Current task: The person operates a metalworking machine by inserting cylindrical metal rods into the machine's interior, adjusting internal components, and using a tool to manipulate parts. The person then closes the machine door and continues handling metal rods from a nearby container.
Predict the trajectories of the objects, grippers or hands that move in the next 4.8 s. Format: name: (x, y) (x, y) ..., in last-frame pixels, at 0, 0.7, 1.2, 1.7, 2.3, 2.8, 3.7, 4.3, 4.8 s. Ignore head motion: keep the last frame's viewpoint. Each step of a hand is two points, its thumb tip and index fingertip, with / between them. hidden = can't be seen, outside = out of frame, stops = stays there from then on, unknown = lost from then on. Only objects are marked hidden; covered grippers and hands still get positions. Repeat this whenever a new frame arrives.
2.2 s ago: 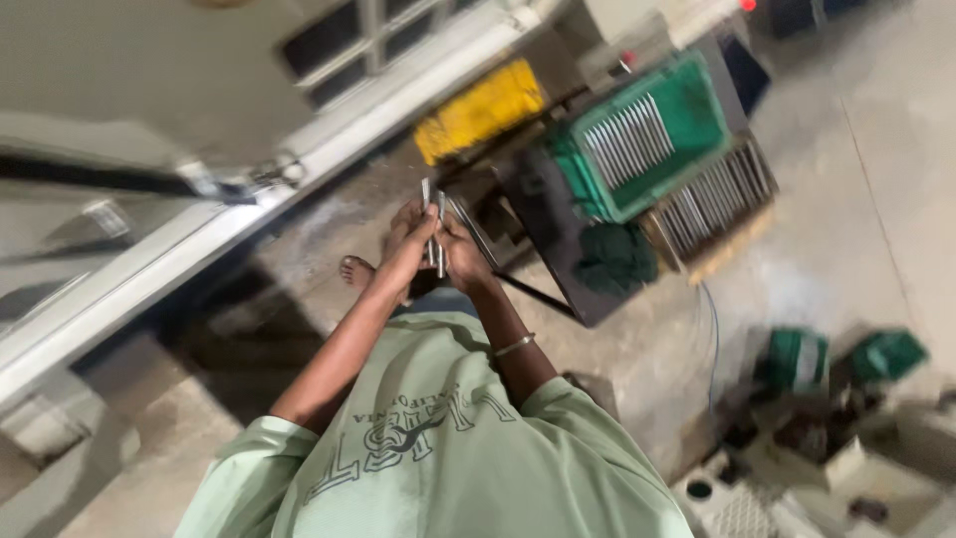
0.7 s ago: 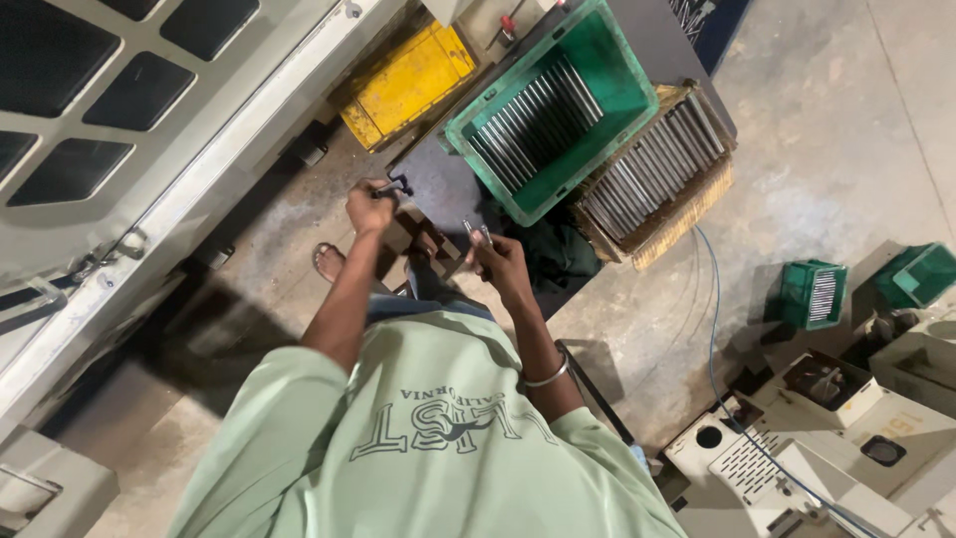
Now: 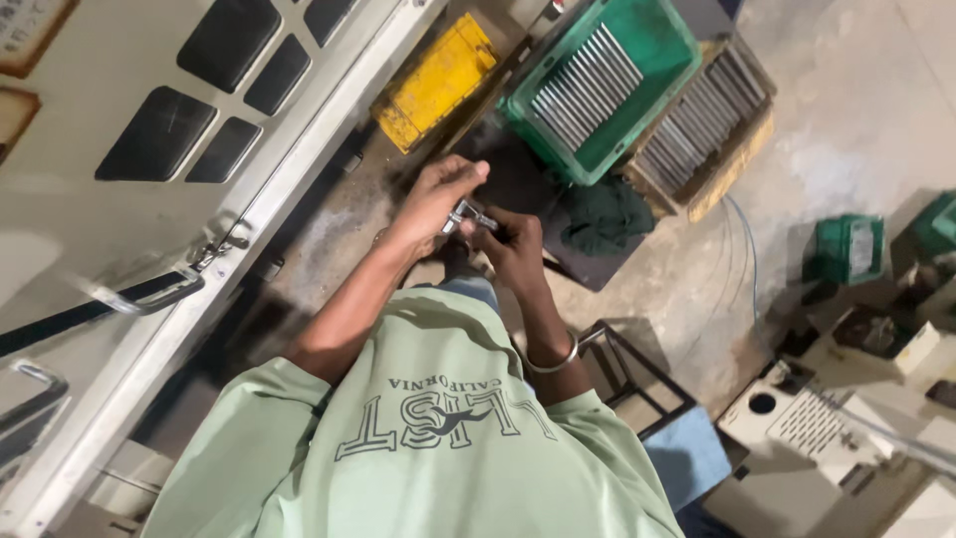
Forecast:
pair of shiny machined metal rods: (481, 220) (518, 268) (508, 221) (492, 199) (481, 187) (474, 173) (399, 160) (366, 154) (363, 142)
small U-shaped metal snap gauge: (456, 217) (460, 194) (485, 216) (461, 185) (454, 184) (446, 173) (371, 164) (330, 169) (328, 158)
left hand: (483, 167)/(477, 182) (487, 133)/(482, 144) (523, 174)/(517, 165) (496, 131)/(490, 130) (480, 128)/(471, 120) (475, 124)/(468, 119) (368, 113)/(377, 114) (328, 121)/(342, 132) (326, 109)/(339, 124)
right hand: (465, 223)/(468, 229) (488, 259)/(501, 264) (494, 219)/(507, 229) (485, 209)/(488, 211) (459, 198)/(468, 195) (448, 178)/(454, 186) (380, 168)/(377, 168) (345, 166)/(343, 168) (342, 155)/(340, 155)

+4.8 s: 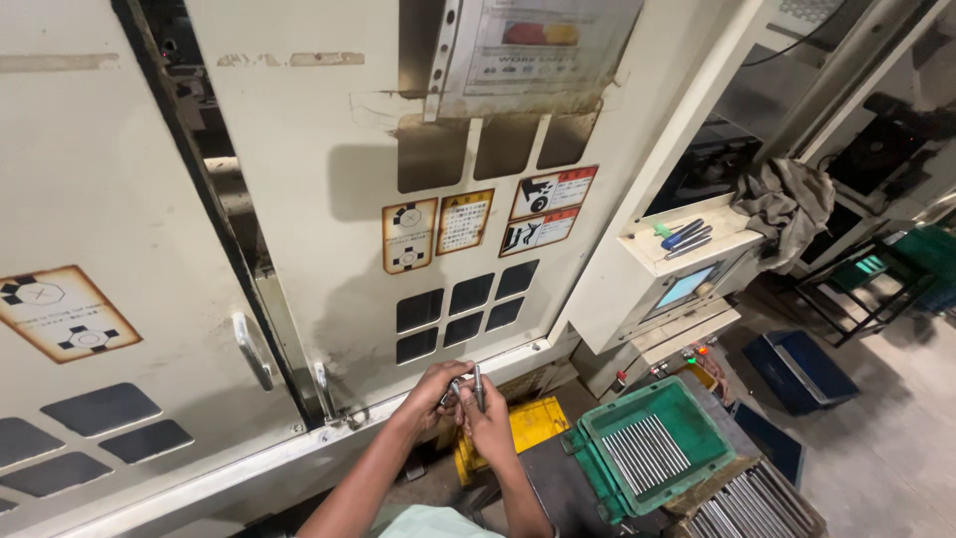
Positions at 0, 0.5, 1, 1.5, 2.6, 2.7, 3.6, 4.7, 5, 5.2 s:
pair of shiny machined metal rods: (478, 390) (478, 380) (474, 377) (470, 371) (480, 402) (481, 405) (495, 421) (512, 413) (511, 429) (519, 433)
small U-shaped metal snap gauge: (451, 392) (451, 382) (448, 378) (447, 373) (456, 400) (457, 403) (472, 419) (489, 410) (475, 405) (484, 411)
left hand: (468, 363)/(469, 376) (468, 353)/(465, 367) (465, 350)/(465, 364) (462, 346)/(465, 358) (473, 376)/(473, 391) (474, 379)/(472, 394) (489, 390)/(491, 395) (518, 385)/(517, 390) (496, 380)/(495, 387) (494, 397)/(497, 407)
right hand: (462, 391)/(460, 392) (461, 382)/(458, 381) (457, 378)/(455, 379) (454, 374)/(453, 375) (465, 399)/(463, 403) (466, 402)/(464, 407) (480, 418)/(481, 420) (498, 406)/(498, 413) (506, 410)/(501, 423) (522, 419)/(514, 429)

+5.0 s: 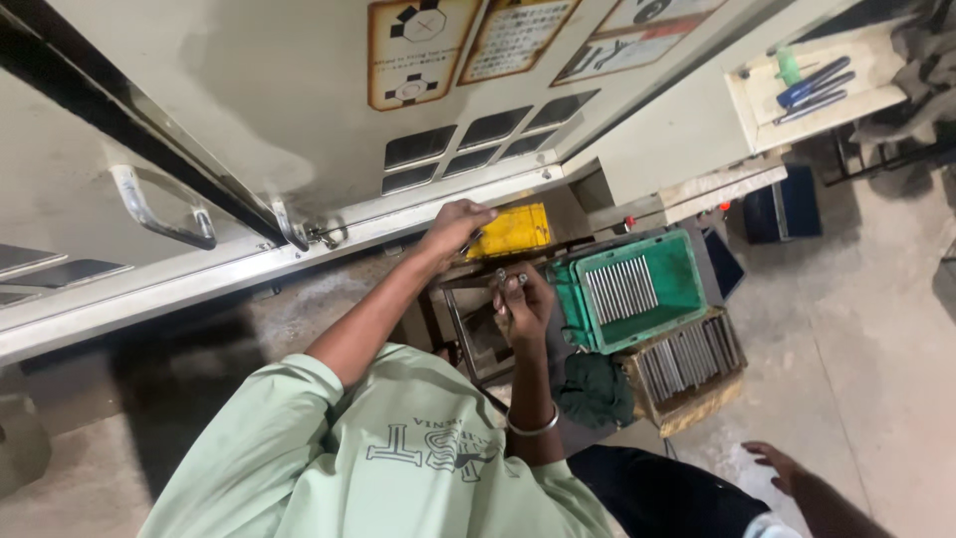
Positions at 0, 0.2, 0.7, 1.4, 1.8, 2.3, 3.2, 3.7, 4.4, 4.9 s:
pair of shiny machined metal rods: (511, 290) (516, 285) (553, 341) (633, 281) (621, 281) (617, 283) hidden hidden hidden hidden
small U-shaped metal snap gauge: (471, 241) (479, 244) (510, 309) (530, 317) stops
dark green patterned rag: (595, 390) (595, 390) (595, 390) (595, 390) (595, 390) (595, 390) (595, 390) (594, 376) (539, 381) (433, 281)
left hand: (498, 215)/(495, 218) (492, 230)/(493, 237) (516, 299)/(518, 298) (537, 311)/(524, 305) (513, 309)/(514, 304) (505, 305)/(506, 302) (483, 307)/(485, 303) (494, 303)/(492, 304) (489, 346)/(496, 356) (432, 282)/(416, 258)
right hand: (509, 270)/(501, 279) (522, 272)/(511, 279) (553, 344)/(547, 335) (628, 281)/(639, 276) (614, 285)/(619, 270) (606, 286)/(614, 271) (614, 282)/(622, 265) (568, 373)/(613, 371) (540, 390)/(554, 376) (429, 328)/(440, 292)

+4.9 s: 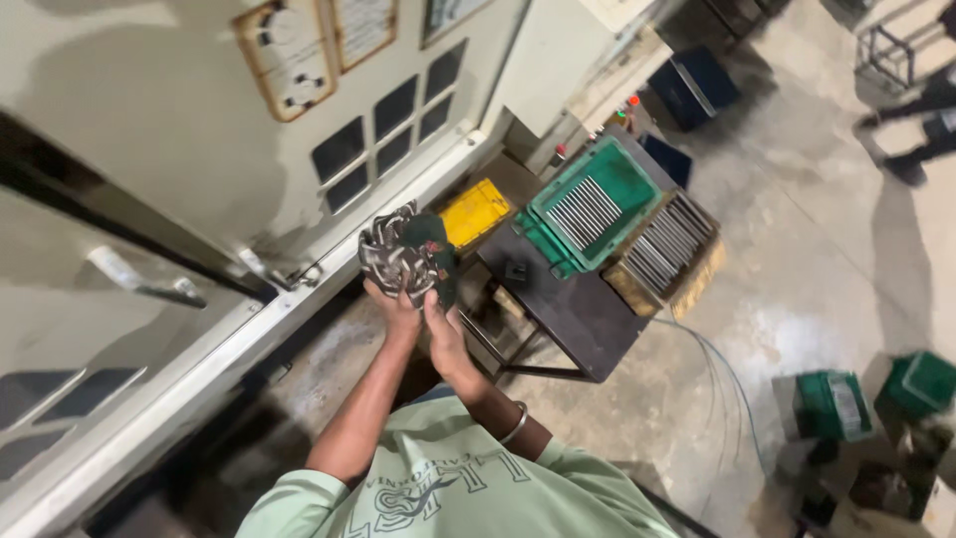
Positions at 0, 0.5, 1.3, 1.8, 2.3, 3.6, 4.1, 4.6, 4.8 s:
dark green patterned rag: (408, 256) (405, 274) (459, 280) (596, 305) (582, 311) stops
cream sliding machine door with windows and handle: (67, 321) (67, 321) (67, 321) (67, 321) (67, 321) outside outside outside outside
left hand: (410, 263)/(388, 252) (406, 294)/(400, 269) (457, 320)/(447, 263) (316, 343)/(287, 312) (201, 341)/(126, 315) (256, 241)/(170, 222) (243, 235)/(159, 240) (216, 246)/(168, 253) (219, 248)/(182, 253)
right hand: (422, 295)/(419, 266) (417, 274)/(414, 195) (484, 265)/(479, 257) (582, 287)/(603, 293) (517, 254)/(514, 248) (263, 228)/(248, 240) (239, 235)/(204, 244) (217, 246)/(175, 262) (220, 260)/(193, 260)

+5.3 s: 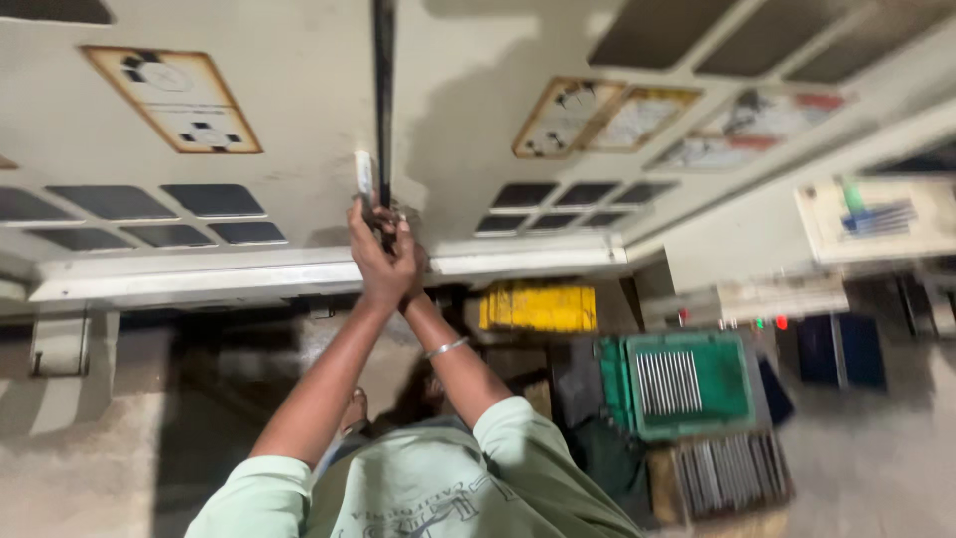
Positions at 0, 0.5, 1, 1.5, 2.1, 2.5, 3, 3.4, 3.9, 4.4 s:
cream sliding machine door with windows and handle: (179, 120) (273, 210) hidden hidden hidden hidden hidden hidden hidden hidden
left hand: (401, 223)/(363, 195) (430, 341)/(411, 298) (558, 414)/(561, 380) (691, 430)/(687, 405) (691, 440)/(675, 411) (689, 439)/(676, 410) (685, 440)/(670, 411) (685, 439)/(665, 415) (691, 440)/(671, 415) (693, 439)/(675, 417)
right hand: (392, 219)/(370, 202) (459, 377)/(487, 351) (616, 480)/(628, 482) (726, 509)/(738, 521) (717, 475)/(752, 514) (709, 472)/(754, 516) (700, 472)/(739, 515) (690, 493)/(726, 507) (704, 499)/(708, 497) (696, 497)/(694, 510)

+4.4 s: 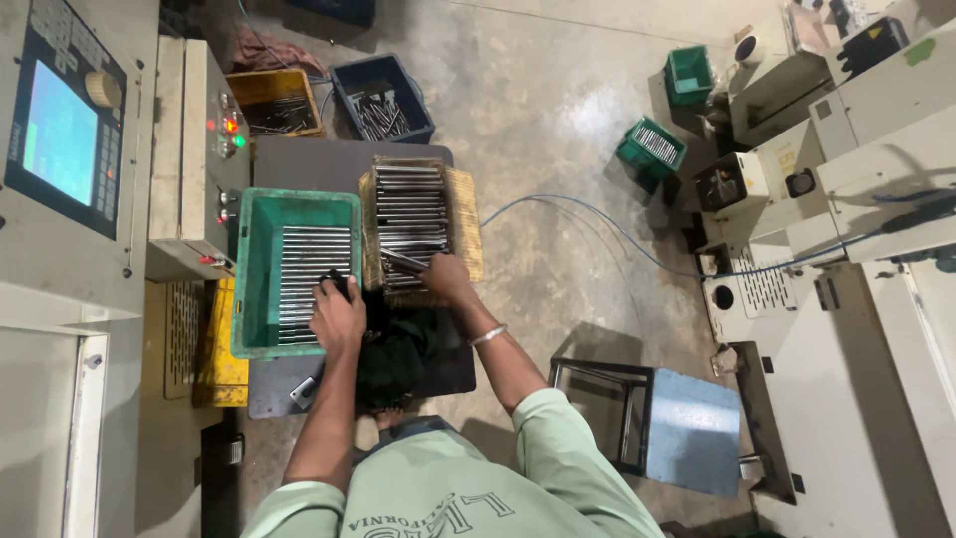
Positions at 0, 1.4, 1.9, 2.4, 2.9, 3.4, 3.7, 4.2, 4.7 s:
pair of dark unmachined metal rods: (408, 263) (320, 521) (324, 532) (323, 522) (289, 500) (304, 476) (311, 476) (311, 477) (306, 502)
left hand: (353, 273)/(330, 282) (301, 500)/(318, 485) (318, 481)/(334, 474) (298, 487)/(303, 475) (264, 477)/(252, 460) (274, 452)/(270, 439) (293, 443)/(293, 432) (294, 449)/(306, 432) (289, 465)/(297, 457)
right hand: (415, 273)/(429, 274) outside/(322, 510) outside/(313, 535) outside/(318, 516) (316, 523)/(315, 496) (341, 479)/(366, 477) (320, 497)/(336, 481) (323, 489)/(331, 471) (318, 515)/(325, 494)

